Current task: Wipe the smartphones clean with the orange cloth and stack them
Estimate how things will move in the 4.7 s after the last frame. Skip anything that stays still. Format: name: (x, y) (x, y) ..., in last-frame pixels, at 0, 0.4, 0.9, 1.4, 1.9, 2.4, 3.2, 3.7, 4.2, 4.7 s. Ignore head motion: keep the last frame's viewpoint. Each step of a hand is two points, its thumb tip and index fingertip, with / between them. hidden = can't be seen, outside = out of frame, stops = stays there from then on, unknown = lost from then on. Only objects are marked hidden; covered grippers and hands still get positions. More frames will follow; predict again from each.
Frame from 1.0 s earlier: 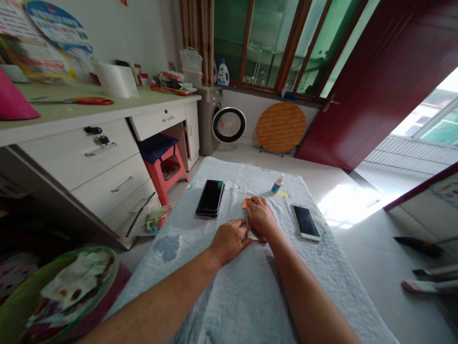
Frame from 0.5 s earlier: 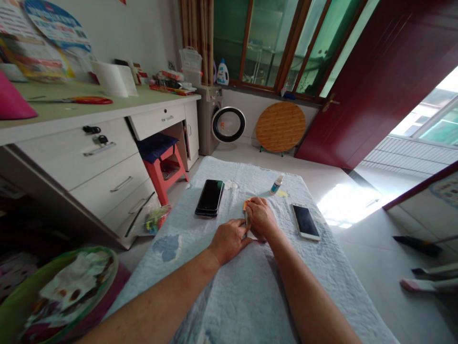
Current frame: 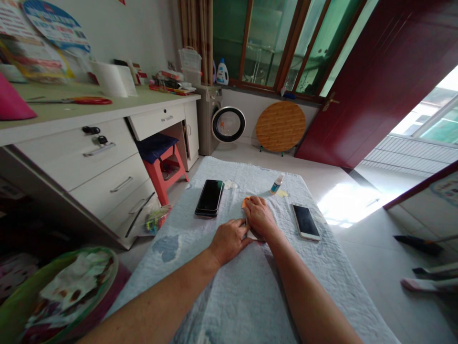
orange cloth: (246, 204) (251, 202) (254, 202) (246, 203) (258, 204) (255, 222) (254, 210) (256, 208) (252, 217) (258, 212)
right hand: (245, 207)/(244, 205) (251, 204)/(251, 204) (252, 205)/(251, 206) (246, 207)/(244, 206) (258, 206)/(255, 210) (254, 232)/(250, 232) (252, 218)/(249, 217) (255, 213)/(251, 210) (251, 221)/(247, 224) (257, 215)/(254, 214)

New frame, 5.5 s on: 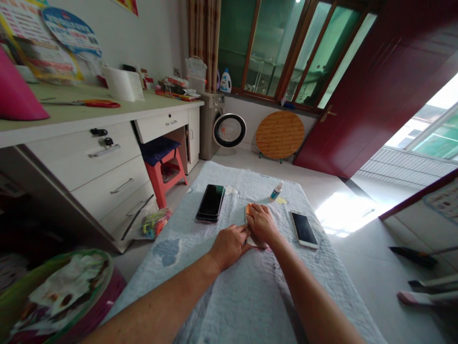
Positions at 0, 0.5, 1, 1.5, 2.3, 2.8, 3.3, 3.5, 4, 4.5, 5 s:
orange cloth: (249, 210) (252, 207) (246, 211) (246, 208) (257, 217) (258, 210) (249, 217) (247, 221) (252, 217) (249, 241) (253, 222)
left hand: (257, 248)/(254, 235) (257, 247)/(252, 237) (257, 247)/(253, 235) (257, 246)/(252, 236) (253, 247)/(251, 237) (252, 248)/(250, 238) (254, 247)/(252, 236) (254, 247)/(252, 236) (254, 247)/(251, 236) (250, 243)/(249, 223) (253, 247)/(250, 233)
right hand: (248, 215)/(246, 214) (251, 212)/(250, 211) (248, 220)/(243, 216) (247, 213)/(245, 210) (258, 218)/(258, 224) (258, 216)/(258, 212) (250, 221)/(247, 220) (250, 222)/(246, 224) (253, 222)/(250, 221) (251, 237)/(253, 250) (257, 223)/(252, 223)

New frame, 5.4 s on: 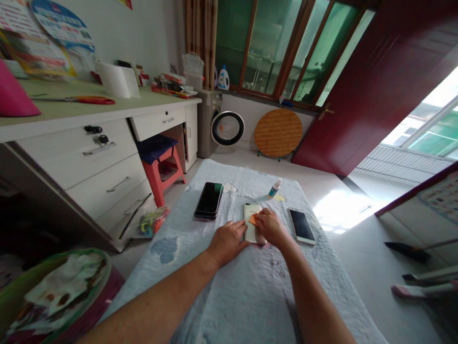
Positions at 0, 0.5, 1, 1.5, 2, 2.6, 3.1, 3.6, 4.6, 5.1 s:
orange cloth: (254, 220) (248, 233) (255, 234) (257, 241) (269, 220) (269, 219) (273, 221) (274, 217) (283, 225) (283, 225)
white and gold smartphone: (253, 223) (252, 221) (252, 222) (253, 221) (255, 223) (255, 223) (255, 223) (255, 223) (254, 220) (241, 213)
left hand: (250, 243)/(249, 229) (249, 244)/(249, 229) (249, 243)/(248, 221) (250, 243)/(249, 229) (248, 243)/(249, 228) (246, 242)/(249, 227) (246, 242)/(249, 228) (246, 242)/(249, 227) (255, 246)/(253, 228) (247, 223)/(246, 216)
right hand: (257, 219)/(253, 223) (251, 233)/(251, 239) (258, 234)/(256, 241) (260, 237)/(257, 246) (273, 223)/(268, 221) (269, 221)/(265, 211) (271, 223)/(271, 223) (276, 219)/(274, 220) (261, 222)/(264, 213) (247, 229)/(242, 221)

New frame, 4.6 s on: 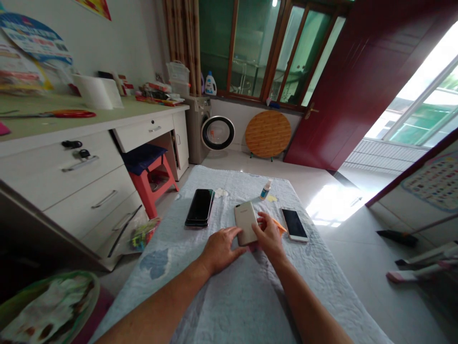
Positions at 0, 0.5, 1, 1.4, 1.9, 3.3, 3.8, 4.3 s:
white and gold smartphone: (246, 223) (232, 217) (236, 219) (245, 226) (248, 216) (294, 219) stops
left hand: (248, 250)/(246, 231) (238, 227)/(238, 220) (240, 235)/(240, 220) (240, 238)/(240, 220) (254, 245)/(250, 224) (233, 240)/(237, 230) stops
right hand: (254, 224)/(256, 214) (239, 234)/(234, 225) (243, 234)/(237, 228) (247, 227)/(248, 220) (239, 231)/(255, 211) (286, 227)/(300, 216) (286, 226)/(298, 217) (269, 223)/(270, 219)

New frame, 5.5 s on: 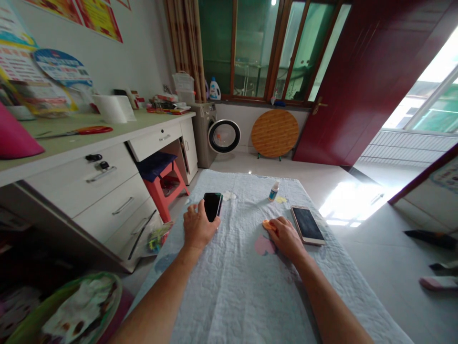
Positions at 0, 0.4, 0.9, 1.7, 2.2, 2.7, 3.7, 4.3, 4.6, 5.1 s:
orange cloth: (268, 225) (268, 225) (267, 225) (267, 225) (268, 225) (268, 225) (268, 225) (263, 218) (261, 221) (258, 246)
small black smartphone: (210, 208) (210, 207) (212, 207) (243, 220) (251, 229) stops
left hand: (215, 216)/(203, 201) (214, 215)/(208, 201) (215, 216)/(210, 200) (234, 221)/(237, 210) (250, 242)/(246, 224) (220, 220)/(203, 201) (225, 219)/(217, 201) (250, 250)/(249, 235) (253, 251)/(253, 234) (256, 250)/(253, 233)
right hand: (269, 227)/(268, 229) (269, 228)/(268, 228) (268, 228)/(268, 228) (269, 227)/(268, 228) (270, 228)/(268, 229) (270, 228)/(268, 229) (270, 228)/(268, 229) (265, 223)/(260, 219) (262, 223)/(258, 225) (260, 249)/(257, 256)

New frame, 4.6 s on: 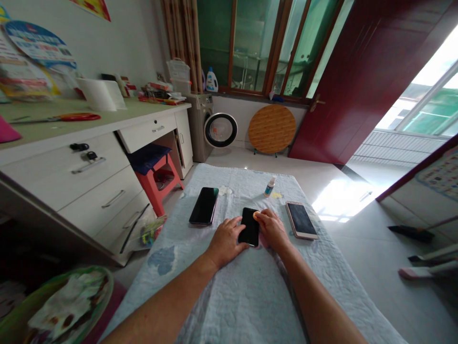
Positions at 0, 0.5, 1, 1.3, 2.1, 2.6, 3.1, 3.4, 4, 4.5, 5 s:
orange cloth: (256, 216) (252, 240) (255, 216) (252, 207) (258, 207) (260, 227) (252, 240) (251, 221) (243, 202) (259, 211) (262, 239)
right hand: (257, 217)/(253, 219) (255, 243)/(252, 250) (256, 217)/(253, 221) (253, 206)/(252, 211) (260, 207)/(259, 211) (261, 226)/(260, 231) (255, 241)/(251, 246) (254, 222)/(249, 225) (245, 204)/(243, 207) (260, 211)/(260, 214) (262, 238)/(262, 246)

